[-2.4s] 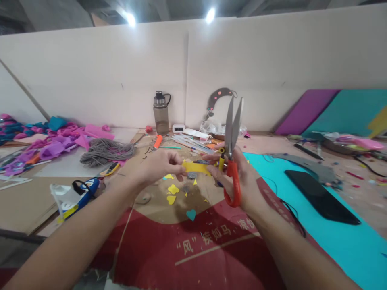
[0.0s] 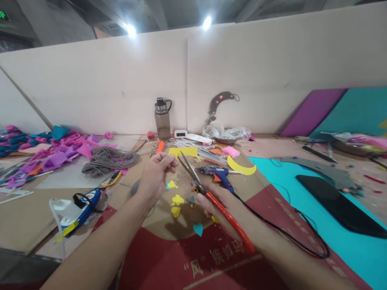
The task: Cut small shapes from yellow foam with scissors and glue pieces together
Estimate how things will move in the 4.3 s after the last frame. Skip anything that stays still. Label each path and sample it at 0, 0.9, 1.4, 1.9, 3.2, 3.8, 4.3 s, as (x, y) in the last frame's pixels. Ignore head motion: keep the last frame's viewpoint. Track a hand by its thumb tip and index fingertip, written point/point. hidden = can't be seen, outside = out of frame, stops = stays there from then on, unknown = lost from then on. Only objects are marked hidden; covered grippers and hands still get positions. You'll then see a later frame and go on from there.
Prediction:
red-handled scissors: (209, 195) (211, 191) (210, 191) (211, 192) (212, 194) (207, 193) (231, 175)
yellow foam strip: (183, 151) (201, 169) (200, 169) (200, 171) (200, 171) (180, 150) (197, 157)
left hand: (177, 155)/(173, 161) (193, 168)/(185, 174) (193, 168)/(185, 174) (192, 168)/(183, 173) (191, 169)/(183, 173) (169, 152)/(164, 158) (187, 165)/(185, 171)
right hand: (195, 193)/(190, 187) (199, 193)/(193, 190) (198, 191)/(190, 187) (198, 195)/(191, 190) (199, 196)/(190, 185) (197, 199)/(194, 188) (207, 179)/(215, 169)

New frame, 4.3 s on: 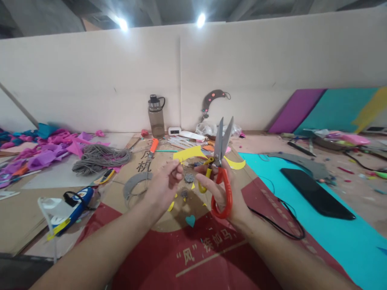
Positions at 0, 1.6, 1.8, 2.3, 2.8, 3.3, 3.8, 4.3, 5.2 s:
red-handled scissors: (220, 169) hidden (226, 164) (220, 169) (224, 169) (202, 182) stops
yellow foam strip: (189, 153) (207, 169) (199, 164) (191, 154) (195, 156) (173, 142) (189, 152) (192, 162) (194, 163)
left hand: (180, 161)/(177, 166) (198, 175)/(193, 177) (191, 169)/(185, 172) (182, 164)/(180, 165) (186, 165)/(182, 166) (165, 151)/(161, 153) (177, 159)/(173, 161) (178, 165)/(173, 167) (180, 167)/(173, 168)

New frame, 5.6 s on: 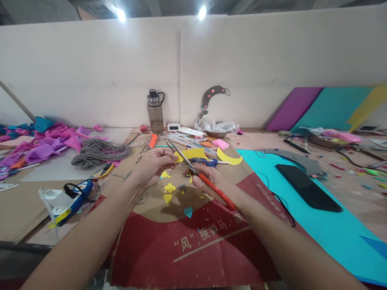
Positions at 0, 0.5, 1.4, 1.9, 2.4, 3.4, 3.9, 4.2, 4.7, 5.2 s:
yellow foam strip: (193, 153) (194, 146) (194, 144) (193, 150) (192, 152) (193, 152) (193, 153) (193, 155) (193, 160) (193, 161)
right hand: (190, 180)/(186, 179) (191, 176)/(181, 172) (186, 177)/(181, 171) (186, 180)/(182, 175) (184, 180)/(183, 178) (185, 179)/(186, 181) (185, 179)/(187, 181) (186, 178)/(185, 180) (186, 181)/(178, 165) (186, 182)/(177, 164)

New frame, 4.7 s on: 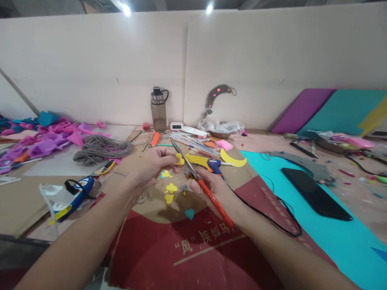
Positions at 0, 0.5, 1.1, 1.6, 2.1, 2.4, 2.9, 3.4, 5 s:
red-handled scissors: (198, 180) (198, 180) (197, 184) (195, 185) (205, 169) (218, 166) (206, 167) (198, 176) (198, 178)
yellow foam strip: (197, 160) (197, 162) (193, 166) (192, 166) (187, 180) (194, 175) (181, 178) stops
left hand: (182, 160)/(176, 162) (179, 160)/(175, 164) (173, 165)/(170, 163) (171, 166)/(167, 164) (186, 184)/(185, 185) (197, 173)/(194, 177) (189, 160)/(181, 164) (182, 156)/(177, 159) (183, 157)/(179, 158)
right hand: (189, 182)/(181, 165) (189, 183)/(180, 164) (186, 190)/(177, 173) (184, 195)/(181, 186) (189, 183)/(194, 165) (197, 173)/(205, 161) (195, 169)/(195, 164) (187, 181)/(185, 177) (187, 184)/(185, 181)

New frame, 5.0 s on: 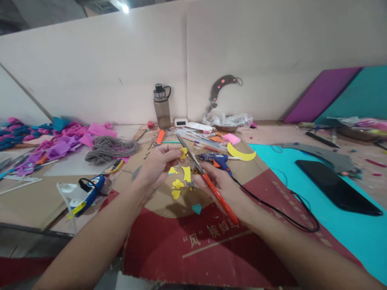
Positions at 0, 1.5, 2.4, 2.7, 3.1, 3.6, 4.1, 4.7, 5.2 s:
red-handled scissors: (203, 173) (202, 179) (201, 184) (201, 184) (200, 184) (199, 184) (201, 182) (231, 213) (226, 221)
small yellow foam cutout: (183, 153) (169, 153) (177, 160) (177, 160) (177, 159) (177, 160) (173, 155) (179, 154) (183, 164)
left hand: (187, 152)/(182, 154) (171, 151)/(165, 153) (179, 159)/(173, 159) (178, 160)/(174, 159) (178, 160)/(174, 159) (179, 161)/(174, 159) (172, 154)/(166, 153) (178, 155)/(176, 152) (184, 165)/(181, 163)
right hand: (192, 179)/(191, 177) (191, 181)/(192, 179) (189, 187)/(195, 187) (189, 188)/(196, 188) (189, 188)/(194, 187) (189, 187)/(195, 188) (190, 184)/(199, 185) (238, 217)/(222, 201) (187, 167)/(186, 161)

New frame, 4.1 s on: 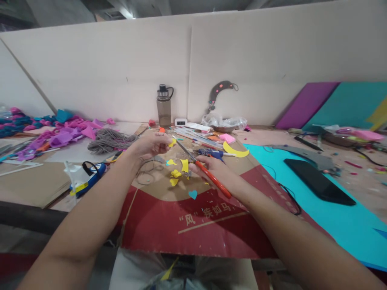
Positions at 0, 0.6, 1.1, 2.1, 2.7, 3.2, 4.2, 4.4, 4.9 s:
red-handled scissors: (197, 164) (223, 195) (218, 199) stops
small yellow foam cutout: (173, 143) (178, 143) (182, 151) (167, 143) (168, 143) (174, 146) hidden hidden (165, 139)
left hand: (172, 141)/(167, 140) (177, 144)/(175, 143) (182, 151)/(180, 151) (170, 146)/(171, 145) (169, 144)/(171, 144) (177, 147)/(178, 147) (180, 148)/(181, 148) (175, 145)/(178, 147) (166, 139)/(168, 142)
right hand: (188, 167)/(195, 171) (229, 201)/(215, 187) (186, 152)/(185, 149) (182, 175)/(176, 175) (180, 162)/(180, 162) (186, 140)/(186, 140) unknown

